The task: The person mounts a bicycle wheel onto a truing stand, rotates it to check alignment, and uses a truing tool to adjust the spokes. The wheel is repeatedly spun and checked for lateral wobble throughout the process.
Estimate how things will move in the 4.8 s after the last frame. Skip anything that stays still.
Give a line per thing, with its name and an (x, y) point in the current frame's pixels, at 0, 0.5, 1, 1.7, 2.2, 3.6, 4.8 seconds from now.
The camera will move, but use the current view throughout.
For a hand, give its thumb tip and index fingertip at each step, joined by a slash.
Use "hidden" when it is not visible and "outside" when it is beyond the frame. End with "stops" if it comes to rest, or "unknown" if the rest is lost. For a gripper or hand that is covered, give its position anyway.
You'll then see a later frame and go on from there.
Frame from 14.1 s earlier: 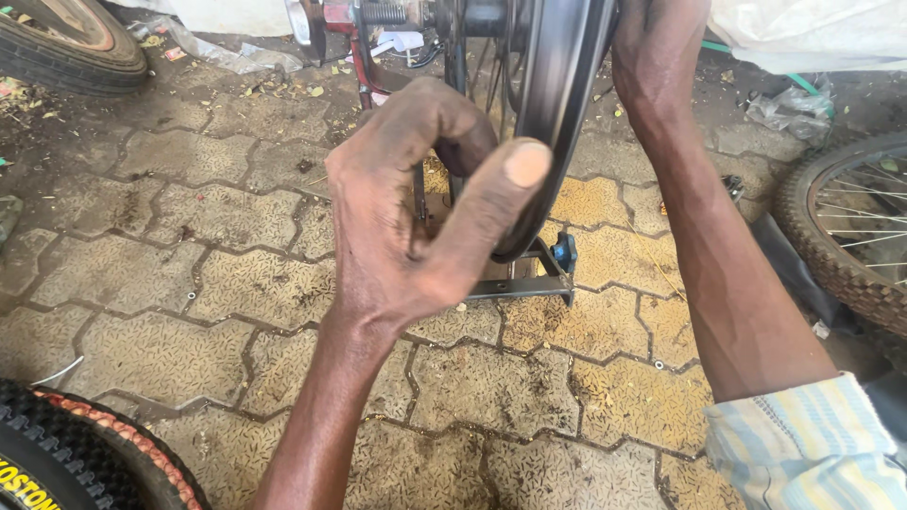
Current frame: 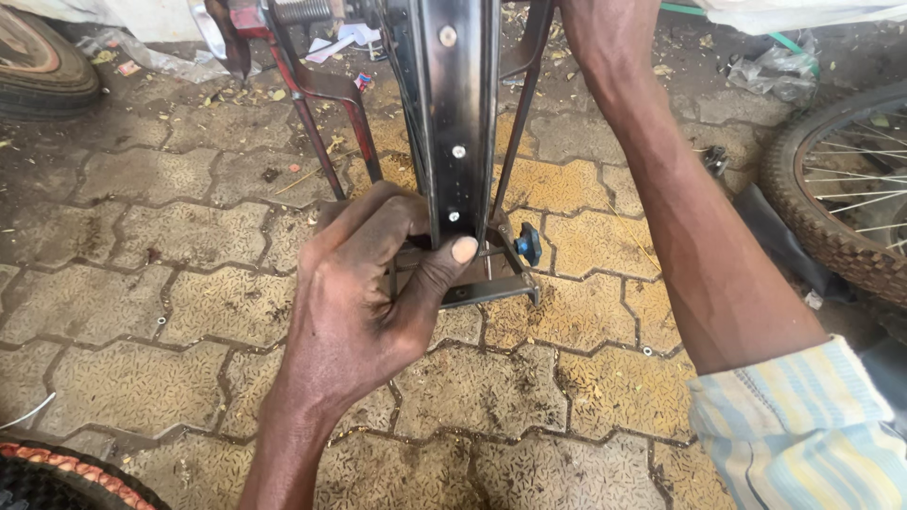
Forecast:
black bicycle wheel rim with spokes: (448, 99) (457, 92) (452, 89) (457, 89) (457, 94) (454, 107) (458, 82)
round silver spoke wrench: hidden hidden hidden (537, 164) hidden (419, 64) hidden
left hand: (453, 235)/(441, 241) (439, 214)/(419, 215) (457, 244)/(465, 225) (461, 240)/(462, 223) (426, 147)/(420, 135) (360, 9)/(433, 23) (458, 81)/(431, 40)

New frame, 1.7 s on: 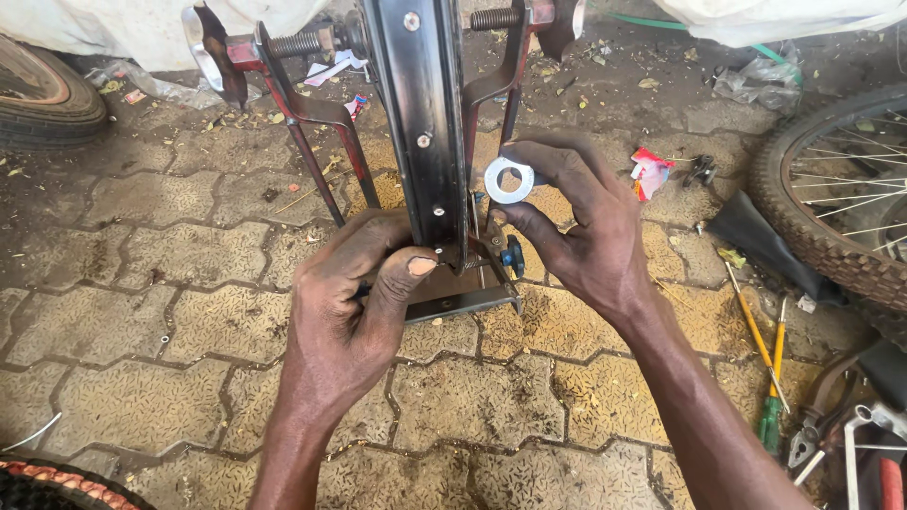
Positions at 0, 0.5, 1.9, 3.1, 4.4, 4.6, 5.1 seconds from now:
black bicycle wheel rim with spokes: (422, 113) (420, 118) (419, 130) (419, 108) (424, 130) (428, 138) (420, 140)
round silver spoke wrench: (509, 180) hidden (384, 92) hidden (384, 18) stops
left hand: (430, 254)/(435, 238) (388, 169)/(385, 158) (325, 46)/(398, 54) (413, 109)/(387, 72) (406, 20)/outside (422, 49)/outside (419, 38)/(350, 6)
right hand: (503, 214)/(512, 156) (445, 163)/(441, 107) (398, 94)/(401, 47) (450, 26)/(438, 20) (439, 26)/(417, 4) (443, 40)/(441, 12) (428, 33)/(413, 21)

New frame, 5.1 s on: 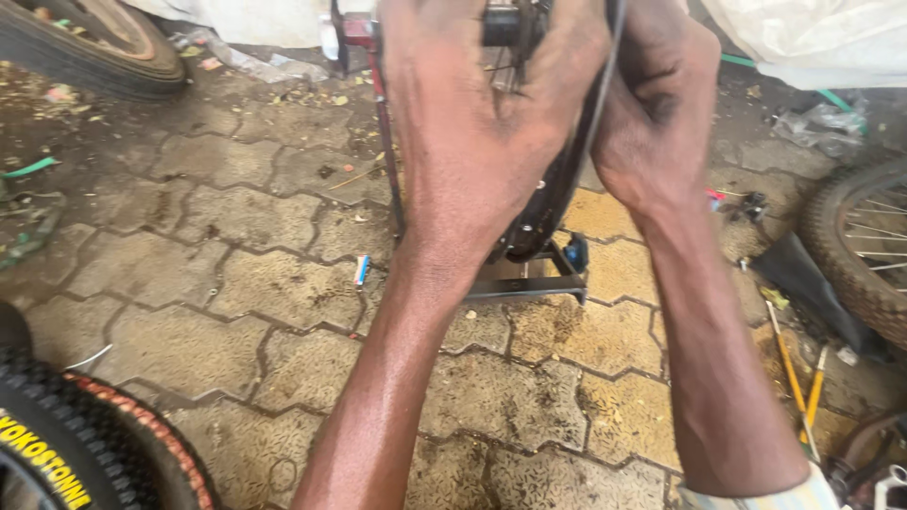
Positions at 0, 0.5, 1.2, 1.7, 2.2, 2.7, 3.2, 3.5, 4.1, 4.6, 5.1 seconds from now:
black bicycle wheel rim with spokes: (546, 127) (529, 131) (532, 127) (542, 119) (541, 107) (535, 106) (544, 104) (554, 103) (547, 106) (543, 127) (537, 117)
round silver spoke wrench: (523, 14) (520, 18) (522, 25) (524, 31) (520, 44) hidden hidden hidden hidden (522, 24) (517, 49)
left hand: (584, 27)/outside (561, 46)/outside (490, 19)/(525, 44) (468, 7)/(547, 18) (477, 9)/outside (515, 196)/(511, 188) (546, 122)/(509, 21) (552, 88)/(532, 10) (543, 98)/(524, 49) (557, 49)/outside (518, 32)/(523, 35)
right hand: (568, 26)/(558, 13) (575, 32)/(542, 24) (566, 33)/(580, 8) (538, 58)/(566, 14) (522, 67)/(537, 4) (538, 15)/outside outside (592, 9)/outside (604, 10)/(594, 1) (568, 43)/(553, 35) (532, 42)/(545, 4)

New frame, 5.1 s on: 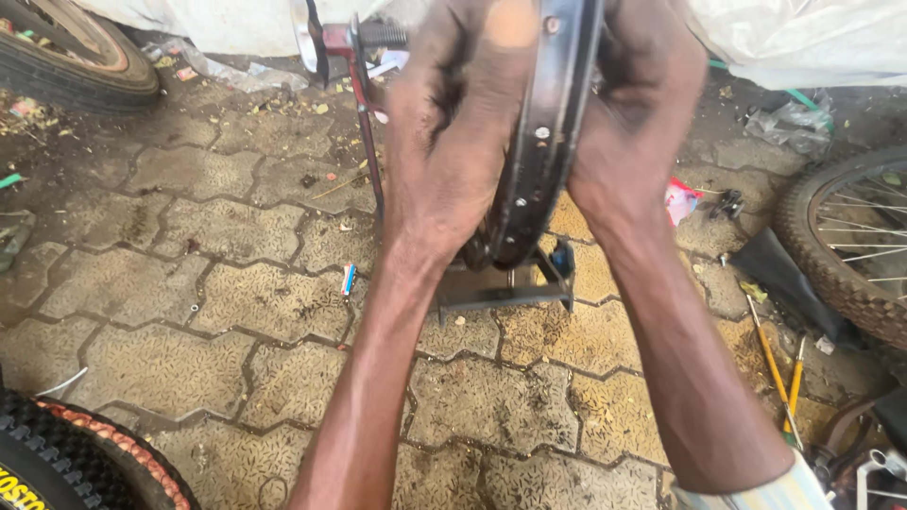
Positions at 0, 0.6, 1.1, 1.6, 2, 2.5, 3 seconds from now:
round silver spoke wrench: (512, 52) (506, 89) (504, 90) hidden hidden hidden hidden
left hand: (515, 34)/(518, 37) (466, 47)/(530, 78) (461, 59)/(524, 72) (492, 49)/outside (557, 61)/outside (413, 119)/(458, 173) (537, 176)/(492, 174)
right hand: (528, 45)/(540, 6) (492, 114)/(529, 53) (487, 107)/(539, 64) (544, 111)/(557, 69) (647, 13)/outside (599, 30)/(608, 16) (603, 37)/(618, 21)

